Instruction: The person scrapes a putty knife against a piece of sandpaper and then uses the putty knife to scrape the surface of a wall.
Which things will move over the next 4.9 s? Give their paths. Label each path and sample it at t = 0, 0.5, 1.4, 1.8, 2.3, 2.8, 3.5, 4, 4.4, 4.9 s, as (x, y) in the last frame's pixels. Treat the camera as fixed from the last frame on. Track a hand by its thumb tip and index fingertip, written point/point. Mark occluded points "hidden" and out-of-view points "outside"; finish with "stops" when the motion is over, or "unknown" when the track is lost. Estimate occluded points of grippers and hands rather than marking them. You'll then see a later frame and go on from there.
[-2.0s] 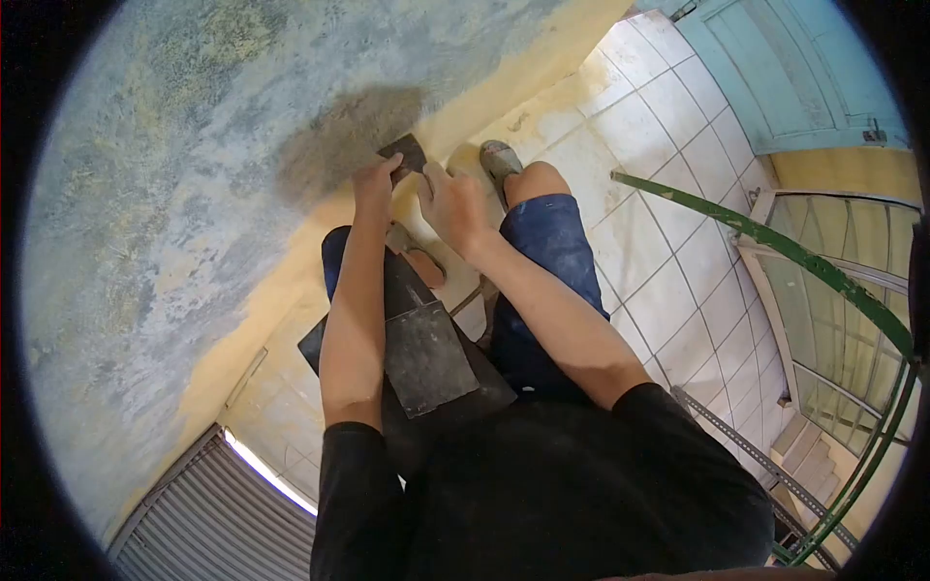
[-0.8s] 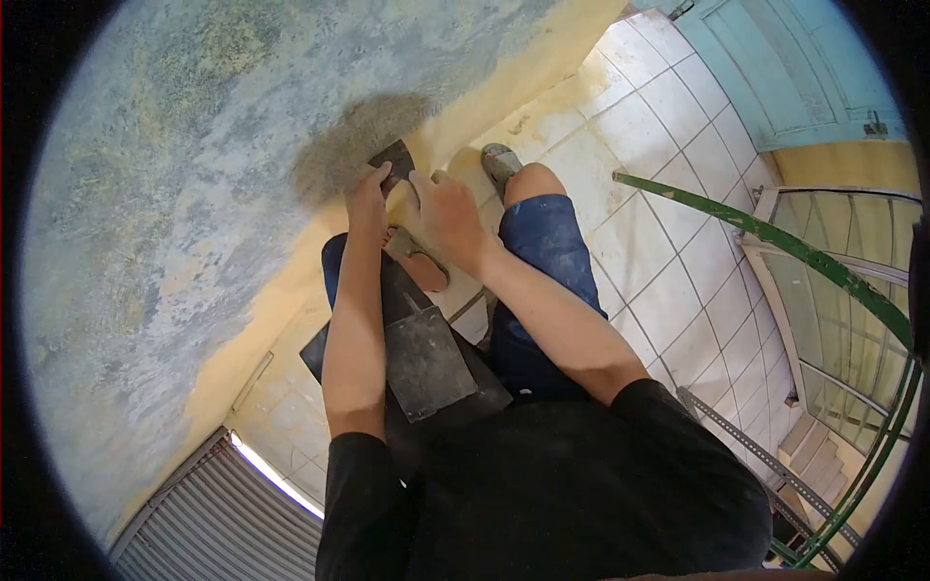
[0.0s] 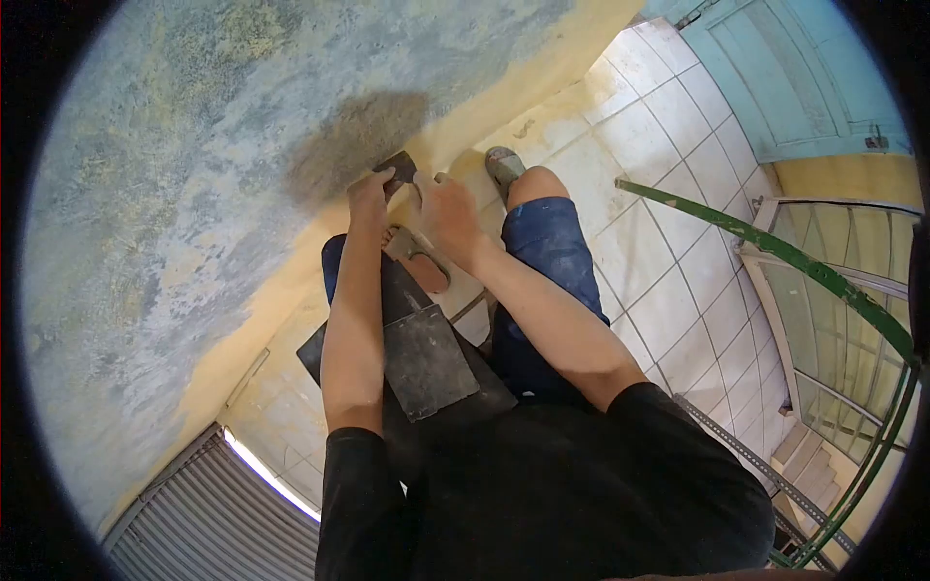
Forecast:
metal putty knife: (401, 171) (467, 163) (380, 221) (353, 232) (358, 237) (335, 248) (327, 237) (343, 238) (348, 220) (340, 220)
dark sandpaper sheets: (421, 366) (421, 366) (405, 390) (410, 422) (404, 422) (397, 428) (389, 444) (379, 448) (389, 428) (389, 428)
left hand: (389, 168)/(386, 172) (359, 179)/(361, 180) (349, 341)/(326, 323) (352, 399)/(329, 387) (341, 414)/(318, 403) (324, 422)/(310, 406) (309, 427)/(296, 418) (331, 446)/(293, 435) (291, 380)/(269, 366) (336, 226)/(362, 229)
right hand: (412, 189)/(423, 188) (474, 171)/(470, 178) (398, 227)/(394, 238) (363, 238)/(361, 246) (373, 234)/(380, 237) (350, 253)/(359, 226) (343, 244)/(358, 235) (361, 249)/(370, 238) (367, 237)/(377, 227) (362, 247)/(369, 232)

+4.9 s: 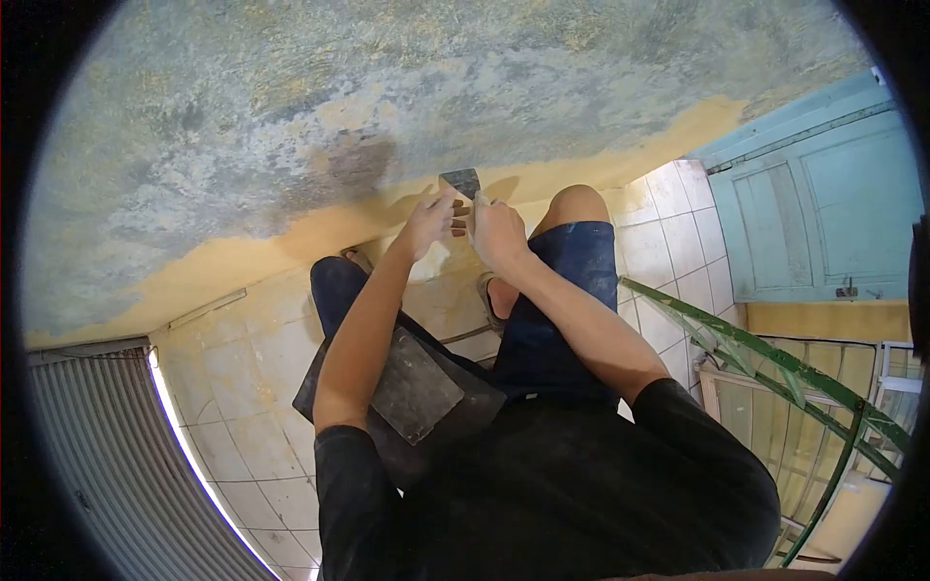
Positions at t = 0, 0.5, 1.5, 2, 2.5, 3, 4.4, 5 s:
left hand: (453, 190)/(463, 207) (462, 186)/(473, 198) (462, 190)/(466, 202) (474, 184)/(478, 195) (481, 184)/(485, 200) (465, 186)/(469, 194) stops

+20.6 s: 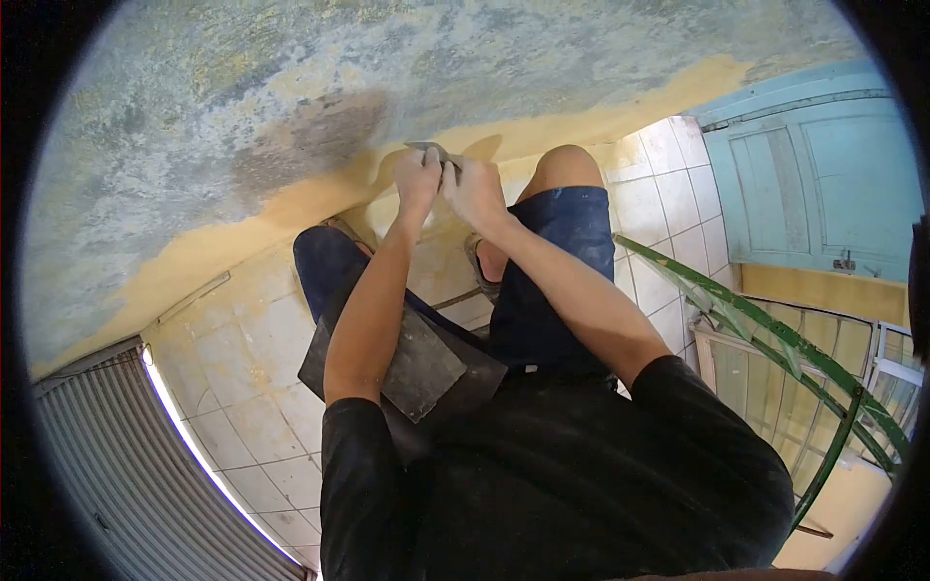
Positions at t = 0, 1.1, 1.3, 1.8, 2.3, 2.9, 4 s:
metal putty knife: (440, 153) (438, 175) (441, 170) (439, 150) (441, 150) (433, 152) (423, 154)
left hand: (432, 149)/(432, 167) (442, 162)/(442, 173) (448, 153)/(447, 155) (453, 147)/(450, 157) (451, 151)/(450, 155) (436, 152)/(440, 154) (425, 154)/(428, 152)
right hand: (450, 167)/(449, 172) (464, 191)/(466, 181) (467, 185)/(469, 173) (457, 164)/(467, 161) (462, 170)/(473, 168) (450, 171)/(459, 170) (435, 180)/(440, 172)

